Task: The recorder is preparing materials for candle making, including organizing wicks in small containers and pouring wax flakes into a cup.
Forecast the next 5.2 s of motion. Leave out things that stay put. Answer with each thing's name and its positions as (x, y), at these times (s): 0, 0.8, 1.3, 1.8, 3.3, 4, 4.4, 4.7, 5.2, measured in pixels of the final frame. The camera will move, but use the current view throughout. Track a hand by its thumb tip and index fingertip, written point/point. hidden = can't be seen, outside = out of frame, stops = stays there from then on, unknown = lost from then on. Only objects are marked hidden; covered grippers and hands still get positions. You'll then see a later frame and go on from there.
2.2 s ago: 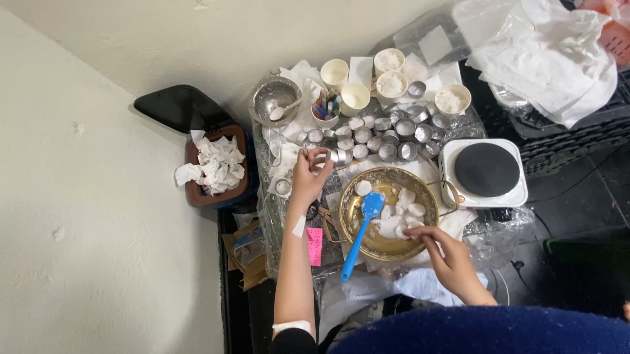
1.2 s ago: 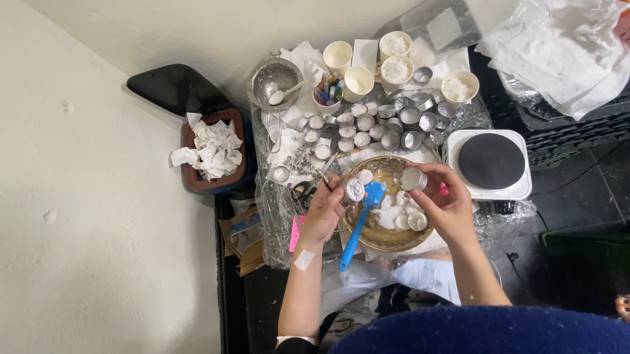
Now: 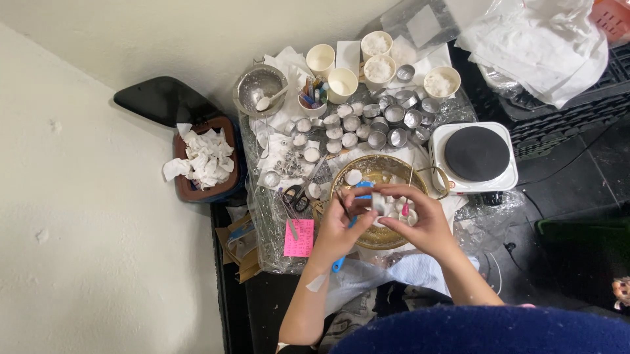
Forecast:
tealight candle in metal cup: (379, 204) (358, 188) (357, 186) (358, 186) (372, 202) (386, 206) (390, 212) (394, 217) (387, 208)
thin metal pick with pink handle: (408, 192) (432, 211) (440, 205) (432, 207) (397, 213) (399, 215) (400, 218) (404, 217) (407, 216)
dark metal tweezers: (343, 205) (334, 189) (332, 186) (333, 187) (349, 206) (354, 215) (357, 224) (360, 228) (354, 218)
left hand: (373, 214)/(358, 202) (348, 188)/(349, 190) (347, 184)/(351, 182) (350, 185)/(348, 187) (384, 213)/(355, 210) (388, 220)/(359, 216) (388, 223)/(362, 220) (391, 228)/(364, 225) (386, 223)/(361, 218)
right hand: (382, 222)/(384, 194) (447, 204)/(440, 198) (448, 212)/(446, 208) (449, 217)/(439, 210) (411, 218)/(407, 210) (412, 220)/(409, 213) (412, 221)/(410, 215) (413, 219)/(412, 212) (415, 221)/(416, 211)

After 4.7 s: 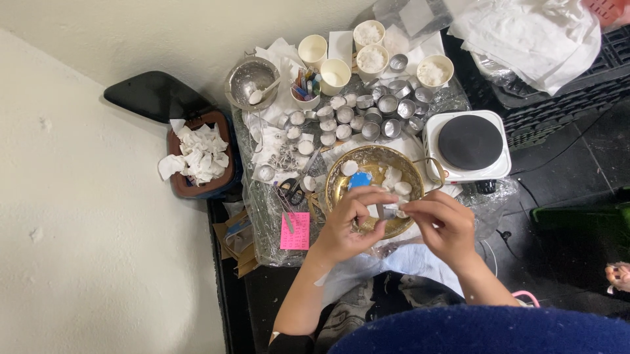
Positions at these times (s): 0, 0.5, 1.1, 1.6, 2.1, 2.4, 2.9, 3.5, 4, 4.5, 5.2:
tealight candle in metal cup: (389, 210) (382, 201) (380, 201) (380, 206) (381, 205) (382, 208) (385, 209) (384, 207) (383, 209) (382, 205) (379, 199)
thin metal pick with pink handle: (400, 209) (403, 209) (394, 212) (392, 216) (395, 217) (400, 221) (394, 219) (395, 218) (396, 220) (397, 214) (402, 187)
dark metal tweezers: (355, 222) (349, 213) (352, 210) (354, 213) (351, 211) (349, 215) (347, 213) (344, 212) (342, 219) (341, 225) (336, 200)
left hand: (386, 221)/(359, 219) (382, 217)/(356, 212) (386, 214)/(359, 210) (387, 217)/(360, 212) (388, 218)/(360, 211) (389, 221)/(360, 214) (389, 220)/(361, 215) (390, 217)/(359, 211) (392, 221)/(359, 216) (391, 214)/(359, 215) (389, 212)/(354, 202)
right hand: (409, 211)/(408, 204) (411, 214)/(411, 204) (407, 216)/(403, 211) (402, 221)/(400, 215) (408, 221)/(405, 214) (407, 225)/(403, 217) (406, 222)/(403, 217) (407, 222)/(405, 218) (405, 224)/(405, 219) (401, 217)/(405, 211) (419, 199)/(413, 189)

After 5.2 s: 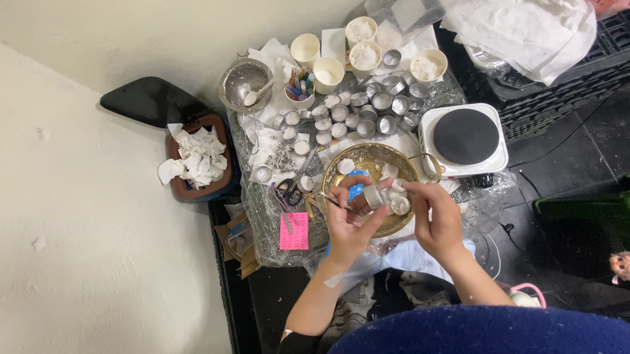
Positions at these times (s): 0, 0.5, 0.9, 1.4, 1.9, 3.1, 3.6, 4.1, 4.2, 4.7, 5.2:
thin metal pick with pink handle: (399, 184) (399, 186) (394, 185) (393, 191) (384, 190) (394, 180) (390, 202) (388, 206) (386, 209) (388, 216) (387, 214)
dark metal tweezers: (332, 200) (331, 193) (329, 190) (334, 187) (340, 196) (337, 199) (340, 203) (345, 212) (344, 215) (346, 220) (348, 225)
left hand: (385, 210)/(350, 201) (362, 199)/(349, 194) (353, 197)/(342, 195) (347, 192)/(349, 195) (360, 199)/(351, 204) (375, 210)/(347, 206) (379, 209)/(347, 206) (384, 210)/(351, 212) (383, 211)/(351, 214) (386, 218)/(356, 221) (384, 218)/(356, 223)
right hand: (416, 195)/(409, 186) (397, 186)/(399, 181) (391, 189)/(397, 181) (396, 195)/(398, 190) (394, 193)/(392, 189) (406, 186)/(402, 176) (399, 207)/(396, 198) (391, 211)/(391, 203) (392, 213)/(392, 206) stops

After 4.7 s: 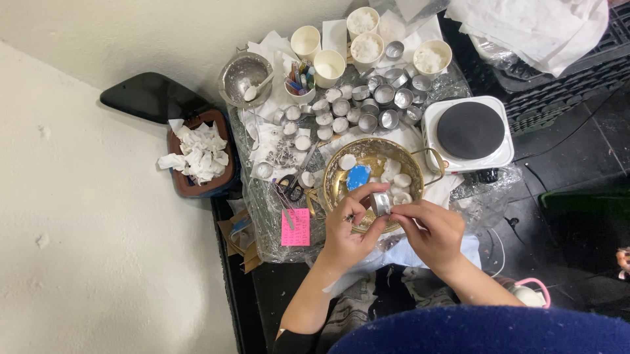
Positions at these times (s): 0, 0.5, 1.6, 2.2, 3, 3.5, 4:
tealight candle in metal cup: (381, 205) (379, 206) (366, 198) (370, 199) (374, 201) (369, 196) (380, 203)
thin metal pick with pink handle: (391, 213) (390, 212) (397, 181) (396, 184) (383, 205) (398, 189) (388, 214)
dark metal tweezers: (348, 218) (351, 223) (331, 211) (339, 214) (342, 214) (329, 204) (341, 201)
left hand: (389, 216)/(359, 219) (387, 216)/(358, 221) (375, 208)/(345, 211) (375, 209)/(346, 212) (379, 210)/(348, 213) (375, 212)/(346, 209) (377, 214)/(351, 206)
right hand: (393, 213)/(398, 208) (392, 212)/(396, 206) (407, 186)/(404, 178) (398, 191)/(397, 183) (393, 214)/(392, 206) (409, 195)/(406, 186) (393, 219)/(395, 212)

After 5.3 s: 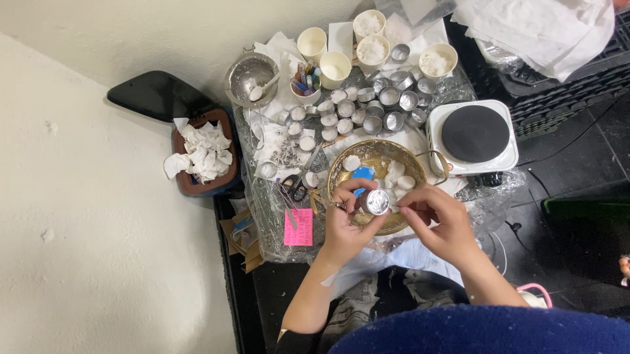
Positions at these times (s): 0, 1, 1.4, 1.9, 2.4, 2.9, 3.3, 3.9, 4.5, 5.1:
tealight candle in metal cup: (376, 202) (384, 211) (389, 213) (370, 201) (377, 203) (384, 208) (377, 203) (385, 207) (386, 212) (385, 215)
dark metal tweezers: (338, 205) (346, 223) (351, 213) (335, 189) (345, 194) (348, 196) (341, 196) (348, 205) (355, 214) (352, 219)
left hand: (386, 213)/(355, 206) (394, 216)/(361, 220) (396, 224)/(362, 217) (363, 206)/(349, 203) (367, 205)/(354, 204) (369, 201)/(358, 206) (365, 203)/(352, 203) (374, 211)/(361, 214) (381, 218)/(366, 224) (382, 222)/(364, 227)
right hand: (403, 210)/(403, 205) (404, 207)/(404, 200) (401, 204)/(403, 198) (400, 198)/(405, 194) (395, 209)/(393, 193) (402, 200)/(399, 195) (414, 203)/(415, 191) (407, 204)/(405, 198) (405, 205)/(404, 201) (401, 209)/(405, 206)

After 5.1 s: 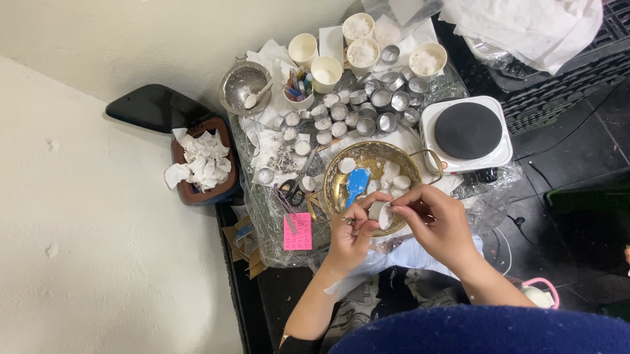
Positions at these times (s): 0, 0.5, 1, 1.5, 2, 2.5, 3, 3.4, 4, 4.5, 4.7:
tealight candle in metal cup: (381, 214) (378, 210) (382, 209) (382, 210) (383, 209) (385, 214) (371, 204) (374, 205) stops
thin metal pick with pink handle: (391, 206) (389, 203) (393, 202) (392, 202) (392, 202) (392, 206) (394, 197) (384, 200) (381, 198) (382, 190) (385, 189)
dark metal tweezers: (348, 220) (344, 209) (348, 214) (348, 215) (349, 218) (351, 223) (335, 206) (338, 207) (343, 217) stops
left hand: (377, 222)/(361, 228) (369, 212)/(355, 220) (376, 219)/(356, 226) (381, 219)/(359, 227) (381, 224)/(360, 228) (387, 226)/(362, 231) (365, 212)/(347, 216) (365, 213)/(349, 216) (375, 217)/(354, 226) stops
right hand: (397, 208)/(401, 204) (394, 204)/(399, 200) (399, 203)/(403, 199) (396, 203)/(402, 199) (396, 200)/(401, 198) (397, 204)/(404, 205) (402, 199)/(407, 198) (389, 202)/(391, 195) (390, 198)/(388, 194) (391, 190)/(390, 186) (395, 188)/(396, 186)

